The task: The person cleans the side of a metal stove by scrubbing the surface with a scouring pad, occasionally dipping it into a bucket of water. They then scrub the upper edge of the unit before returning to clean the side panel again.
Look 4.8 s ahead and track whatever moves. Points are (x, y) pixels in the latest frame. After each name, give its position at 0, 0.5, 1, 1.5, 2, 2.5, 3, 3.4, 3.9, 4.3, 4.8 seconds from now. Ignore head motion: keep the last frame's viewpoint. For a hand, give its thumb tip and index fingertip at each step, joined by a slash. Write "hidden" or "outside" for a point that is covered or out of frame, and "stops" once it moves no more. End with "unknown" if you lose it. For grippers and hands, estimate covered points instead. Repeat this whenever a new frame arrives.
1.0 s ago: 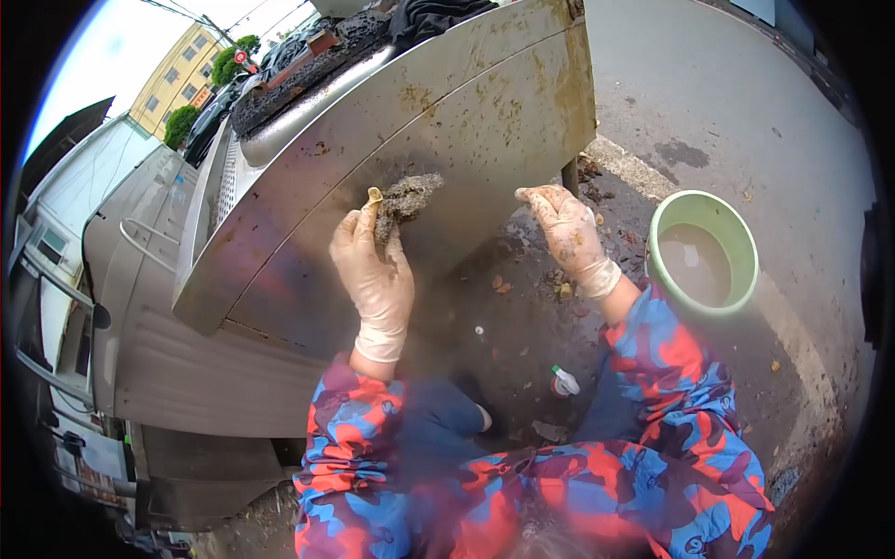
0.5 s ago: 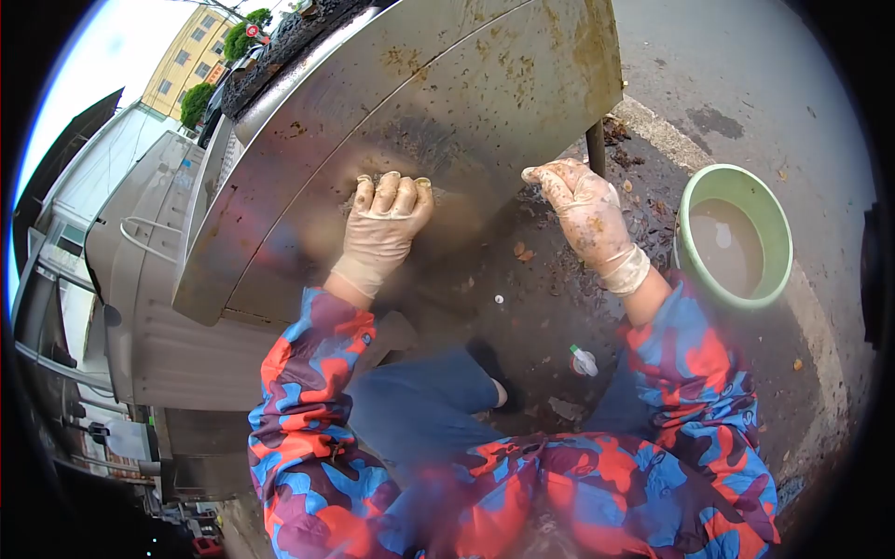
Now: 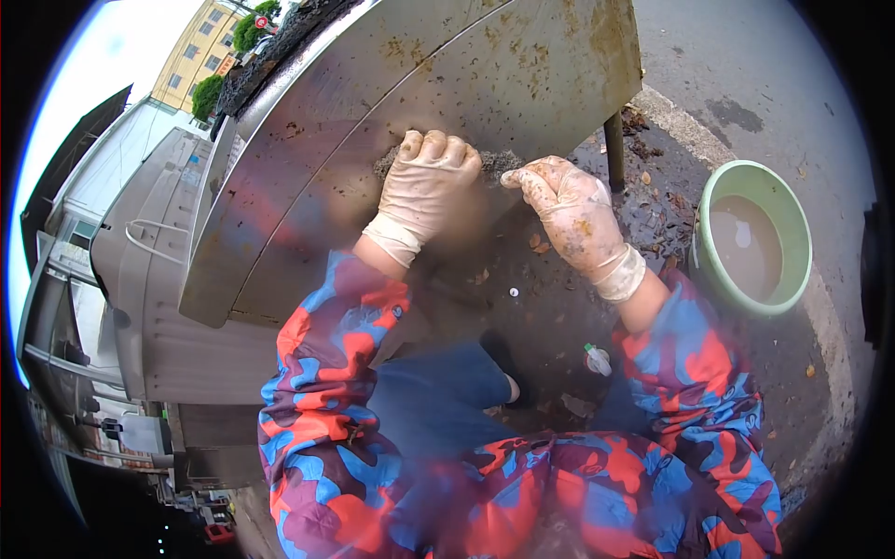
steel wool scouring pad: (487, 165) (507, 141) (503, 140) (351, 177) (349, 177) (310, 196) (329, 158) (421, 84) (422, 79) (356, 135) (327, 164)
left hand: (444, 169)/(455, 149) (465, 143)/(474, 126) (462, 144)/(476, 127) (314, 169)/(320, 147) (322, 166)/(334, 139) (285, 191)/(287, 166) (297, 172)/(304, 146) (368, 91)/(381, 70) (369, 85)/(380, 68) (322, 144)/(332, 118) (301, 164)/(303, 141)
right hand: (518, 185)/(519, 183) (533, 190)/(524, 181) (539, 185)/(532, 183) (536, 168)/(523, 173) (537, 163)/(524, 168) (540, 172)/(523, 174) (532, 180)/(517, 184) (536, 176)/(522, 180) (532, 178)/(519, 183) (544, 178)/(530, 181) (549, 179)/(533, 184)

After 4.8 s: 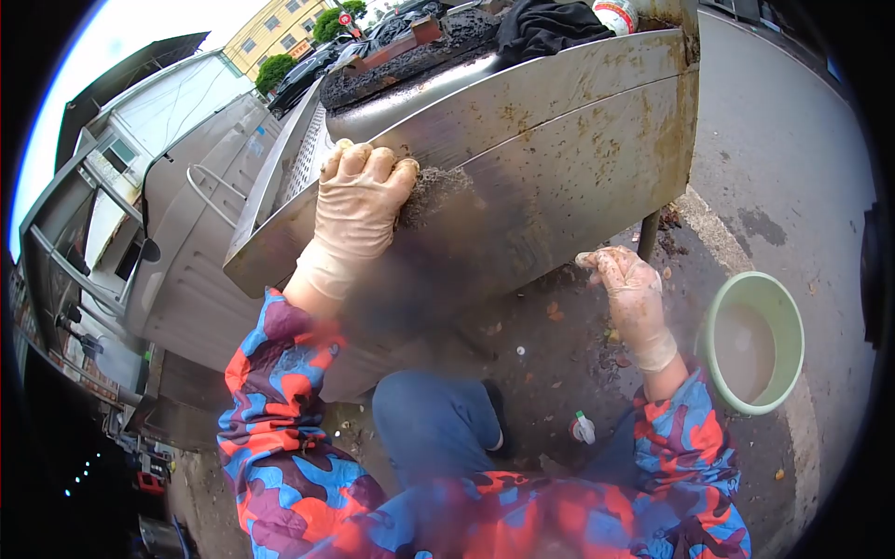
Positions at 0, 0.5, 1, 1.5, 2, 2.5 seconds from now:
steel wool scouring pad: (429, 193) (389, 202) (410, 196) (420, 195) (435, 184) (419, 186)
left hand: (406, 183)/(415, 165) (364, 203)/(372, 181) (369, 203)/(382, 183) (374, 200)/(384, 182) (389, 187)/(401, 167) (373, 187)/(386, 170)
right hand: (600, 260)/(586, 261) (595, 262)/(582, 262) (576, 275)/(565, 276) (565, 278)/(557, 279) (556, 281)/(550, 283) (556, 286)/(549, 288)

